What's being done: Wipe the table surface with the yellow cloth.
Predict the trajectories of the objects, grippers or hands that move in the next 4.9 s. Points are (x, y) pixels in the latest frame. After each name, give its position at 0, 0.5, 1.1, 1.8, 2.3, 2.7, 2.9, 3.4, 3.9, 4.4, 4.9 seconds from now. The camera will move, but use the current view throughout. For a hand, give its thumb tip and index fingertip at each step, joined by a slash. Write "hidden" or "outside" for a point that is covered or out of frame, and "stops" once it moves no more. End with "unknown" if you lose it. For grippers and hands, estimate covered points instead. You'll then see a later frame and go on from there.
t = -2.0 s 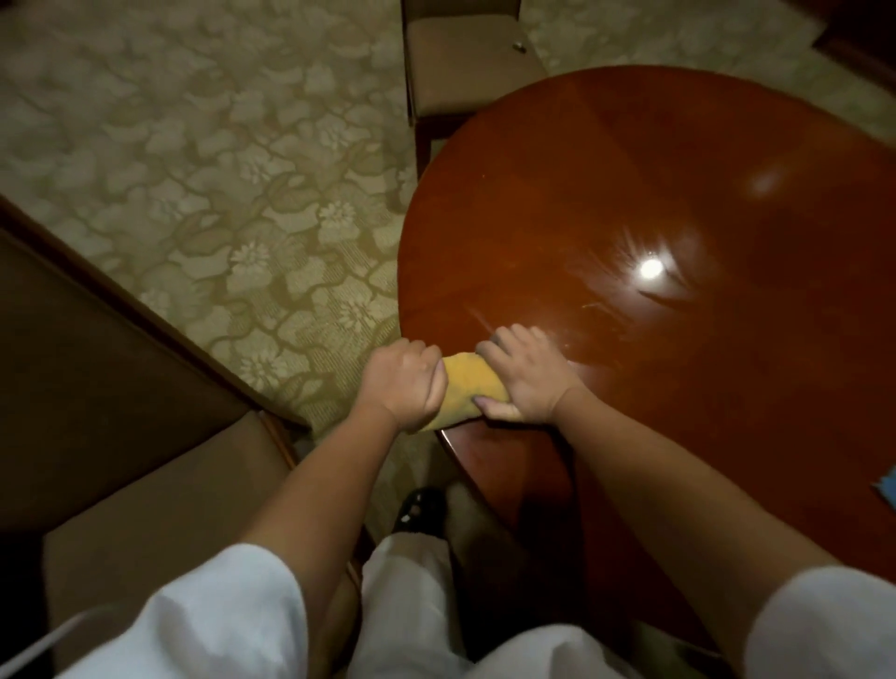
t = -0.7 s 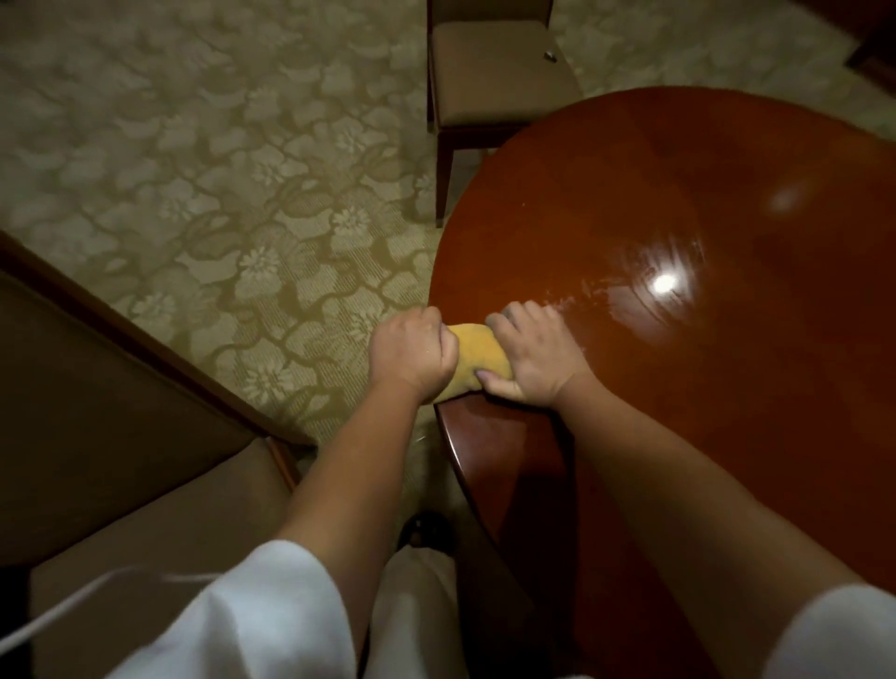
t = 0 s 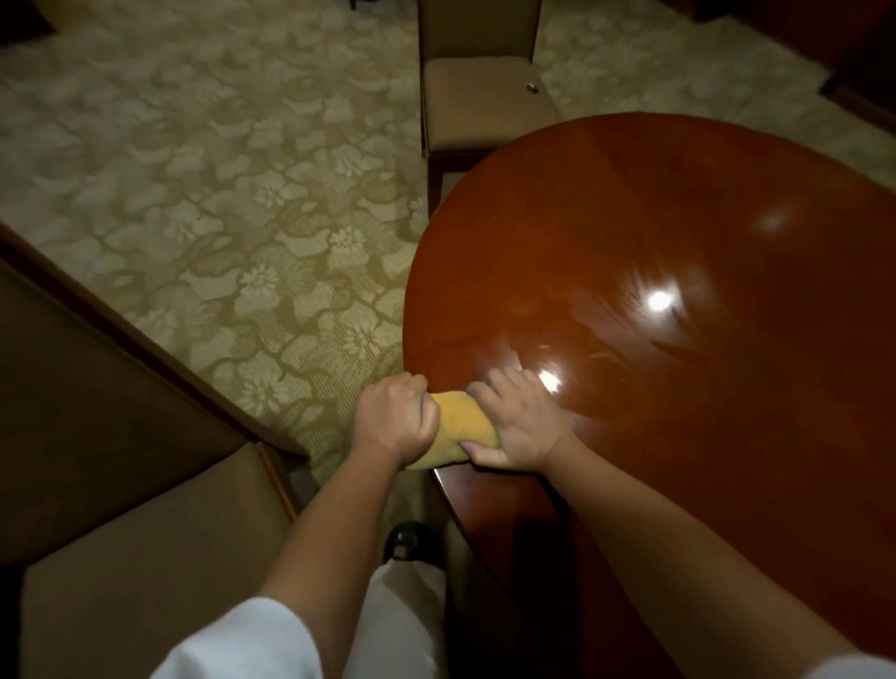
yellow cloth: (454, 426) (434, 292) (441, 288) (449, 335) (460, 271) (476, 218) (476, 219) (468, 233) (496, 189) (477, 216) (512, 175)
left hand: (426, 396)/(413, 413) (415, 259)/(406, 267) (424, 253)/(412, 257) (438, 297)/(423, 302) (459, 233)/(449, 239) (479, 179)/(472, 192) (479, 183)/(471, 193) (471, 197)/(460, 211) (497, 152)/(489, 167) (479, 176)/(474, 192) (514, 146)/(500, 158)
right hand: (459, 437)/(476, 392) (433, 293)/(459, 275) (438, 289)/(466, 271) (449, 340)/(477, 313) (456, 275)/(487, 263) (472, 216)/(503, 217) (470, 215)/(504, 221) (461, 238)/(496, 234) (491, 189)/(523, 197) (470, 219)/(503, 219) (506, 174)/(537, 177)

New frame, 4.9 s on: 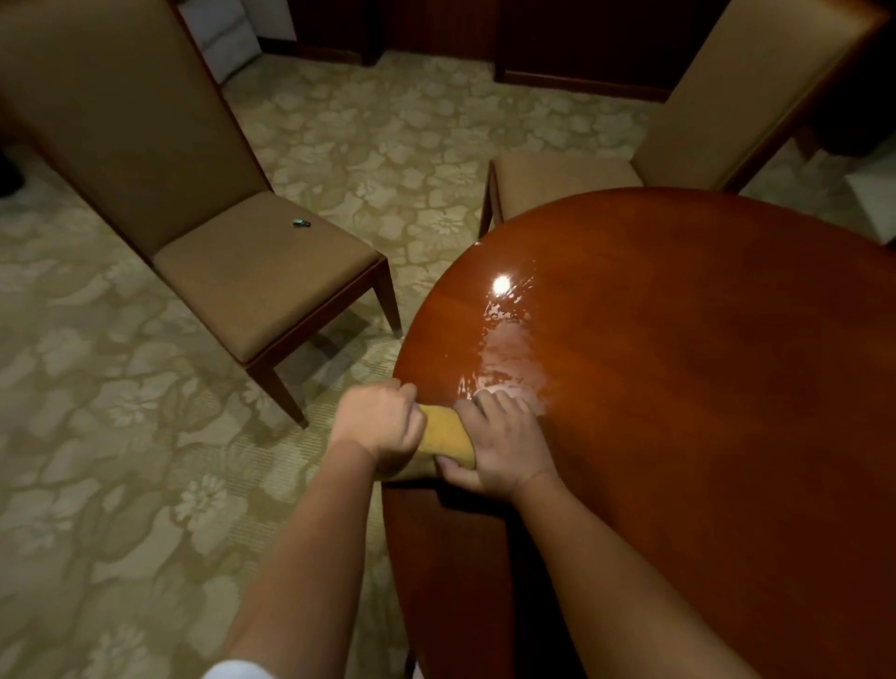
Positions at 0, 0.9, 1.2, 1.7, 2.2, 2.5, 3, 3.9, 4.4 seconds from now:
yellow cloth: (438, 437) (430, 461) (433, 450) (445, 348) (444, 345) (436, 400) (449, 359) (458, 416) (519, 568)
left hand: (418, 406)/(398, 415) (412, 426)/(403, 416) (414, 409)/(403, 412) (434, 310)/(428, 316) (429, 305)/(421, 313) (423, 346)/(410, 365) (433, 307)/(423, 328) (444, 372)/(427, 383) (533, 507)/(508, 499)
right hand: (438, 450)/(463, 412) (425, 476)/(461, 438) (427, 463)/(463, 430) (441, 357)/(475, 337) (438, 353)/(473, 338) (426, 412)/(466, 399) (441, 364)/(479, 352) (441, 428)/(486, 415) (500, 578)/(553, 575)

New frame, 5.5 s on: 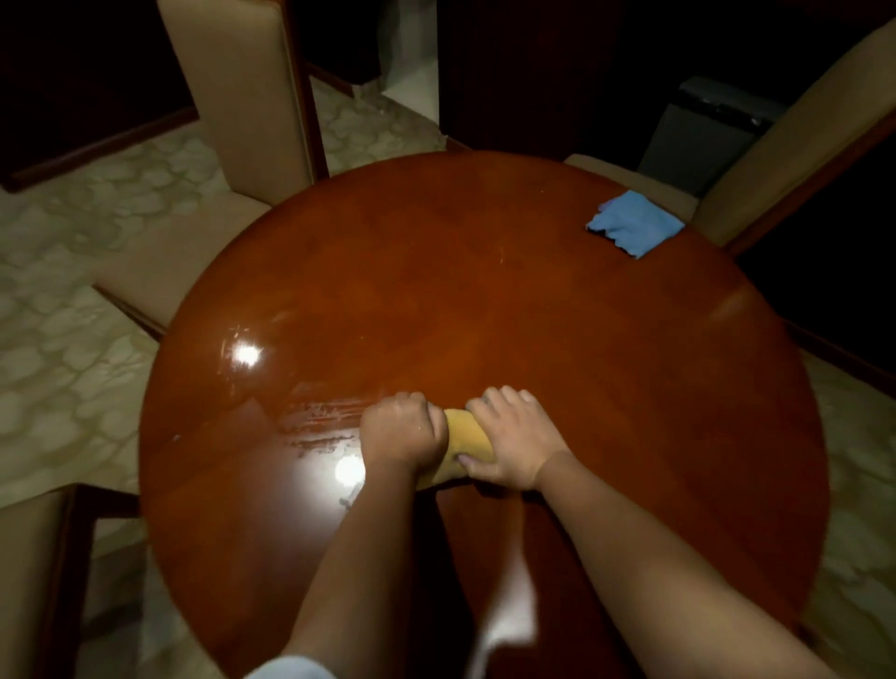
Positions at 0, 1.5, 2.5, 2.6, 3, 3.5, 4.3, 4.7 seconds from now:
yellow cloth: (461, 442) (521, 348) (590, 539) (588, 508) (578, 404) (571, 295) (576, 304) (582, 439)
left hand: (430, 406)/(415, 421) (497, 312)/(487, 329) (561, 492)/(545, 506) (561, 466)/(546, 480) (552, 366)/(540, 381) (558, 255)/(540, 276) (562, 265)/(547, 280) (568, 394)/(543, 412)
right hand: (458, 454)/(472, 412) (518, 353)/(537, 335) (584, 556)/(608, 514) (586, 525)/(607, 487) (573, 408)/(596, 389) (570, 297)/(589, 287) (574, 306)/(593, 288) (581, 446)/(602, 425)

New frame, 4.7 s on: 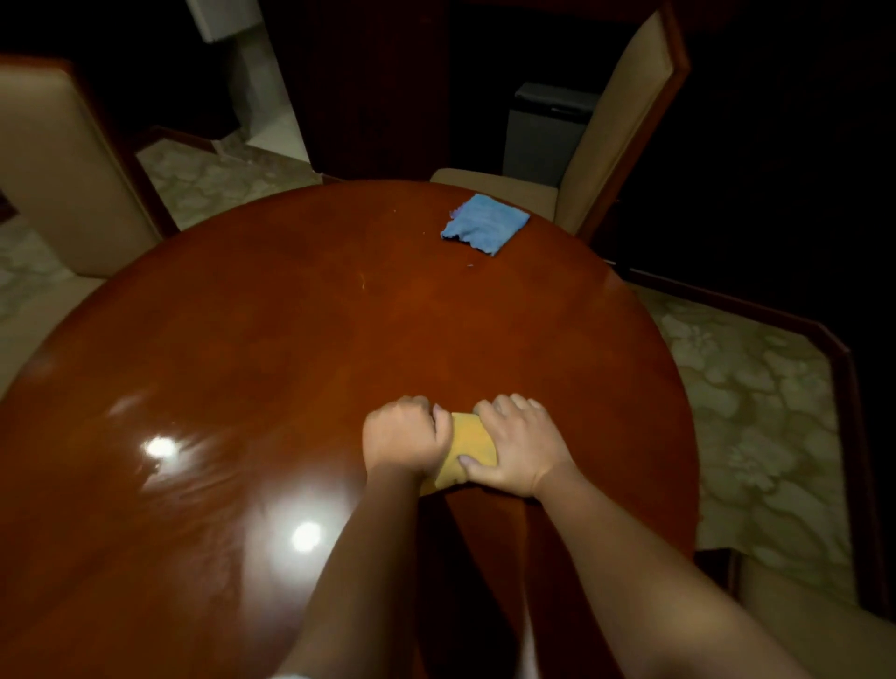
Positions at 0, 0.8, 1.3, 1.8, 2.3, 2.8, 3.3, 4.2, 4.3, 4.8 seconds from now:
yellow cloth: (465, 447) (443, 359) (428, 248) (432, 289) (418, 442) outside outside (246, 631) (228, 607) (137, 518)
left hand: (438, 405)/(424, 429) (420, 318)/(408, 338) (407, 216)/(395, 235) (413, 253)/(405, 269) (389, 403)/(379, 425) (272, 637)/(272, 649) (200, 642)/outside (169, 623)/(181, 641) (156, 597)/(163, 618) (60, 510)/(81, 531)
right hand: (460, 455)/(485, 425) (438, 365)/(467, 348) (422, 254)/(446, 243) (427, 289)/(452, 279) (410, 456)/(443, 429) outside/(364, 639) outside/(291, 619) (239, 658)/(270, 572) (220, 631)/(240, 547) (122, 526)/(156, 470)

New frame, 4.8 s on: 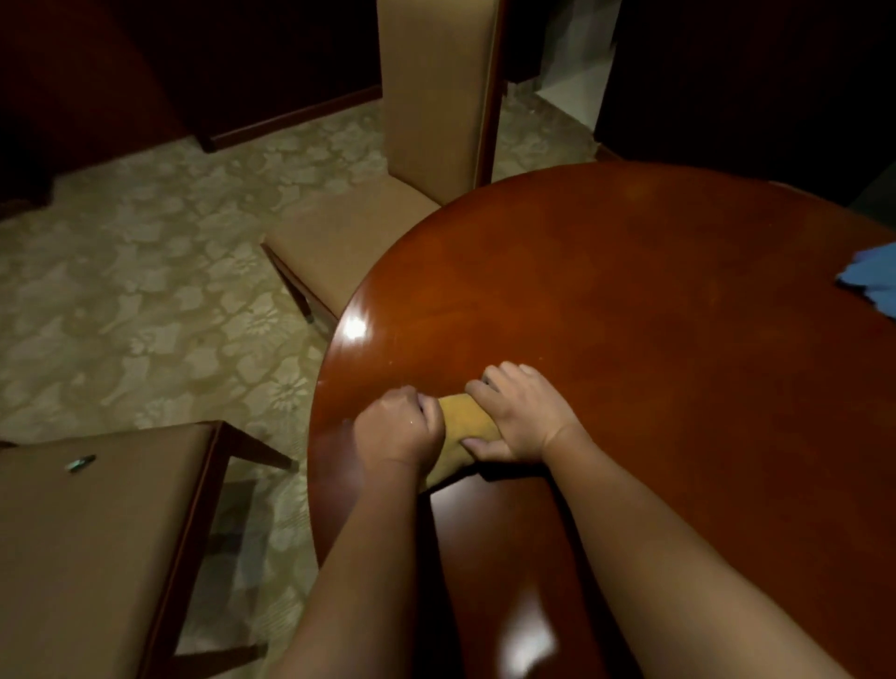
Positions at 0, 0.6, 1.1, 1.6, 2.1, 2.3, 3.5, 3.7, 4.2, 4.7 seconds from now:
yellow cloth: (461, 430) (426, 425) (391, 414) (392, 301) (382, 419) (382, 432) (393, 319) (373, 372) (413, 296) (470, 220)
left hand: (420, 392)/(415, 413) (388, 399)/(377, 418) (352, 379)/(348, 402) (363, 267)/(356, 286) (346, 384)/(337, 403) (345, 395)/(337, 417) (378, 280)/(368, 297) (357, 329)/(346, 347) (403, 254)/(392, 272) (469, 179)/(460, 200)
right hand: (461, 435)/(475, 392) (423, 445)/(451, 405) (386, 421)/(414, 383) (386, 305)/(417, 288) (375, 432)/(410, 397) (374, 445)/(412, 409) (385, 325)/(426, 315) (365, 377)/(406, 359) (407, 298)/(445, 294) (465, 218)/(500, 222)

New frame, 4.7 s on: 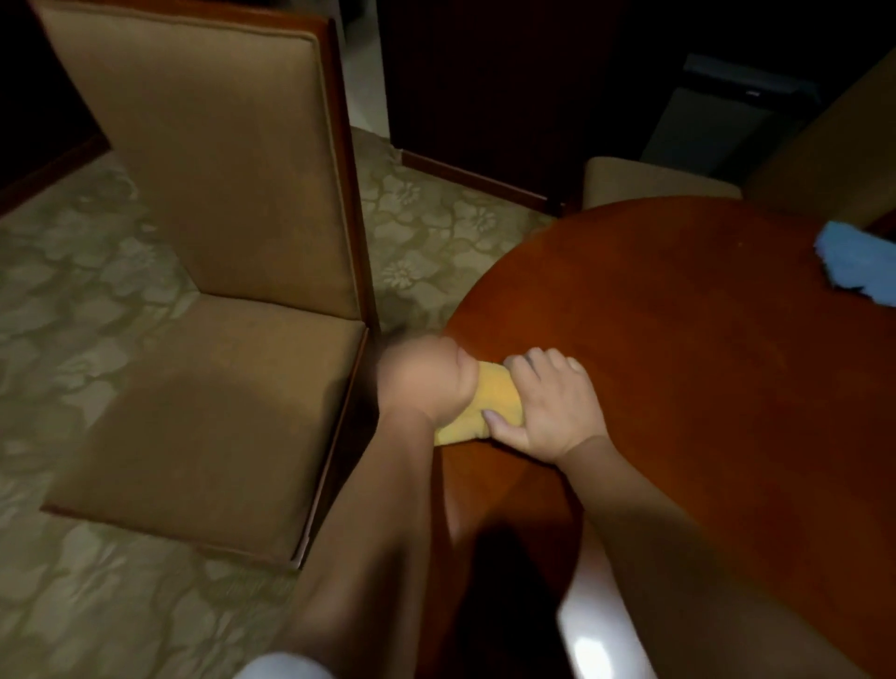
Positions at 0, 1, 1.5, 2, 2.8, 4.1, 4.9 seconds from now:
yellow cloth: (486, 400) (493, 487) (500, 338) (488, 481) (605, 598) outside (797, 438)
left hand: (461, 348)/(443, 370) (463, 433)/(446, 456) (489, 287)/(470, 306) (468, 427)/(441, 446) (589, 530)/(555, 546) (693, 616)/(644, 603) (798, 382)/(762, 391)
right hand: (483, 405)/(516, 376) (490, 495)/(528, 459) (500, 338)/(536, 327) (484, 489)/(527, 461) (603, 612)/(642, 570) outside/(726, 667) (803, 437)/(832, 436)

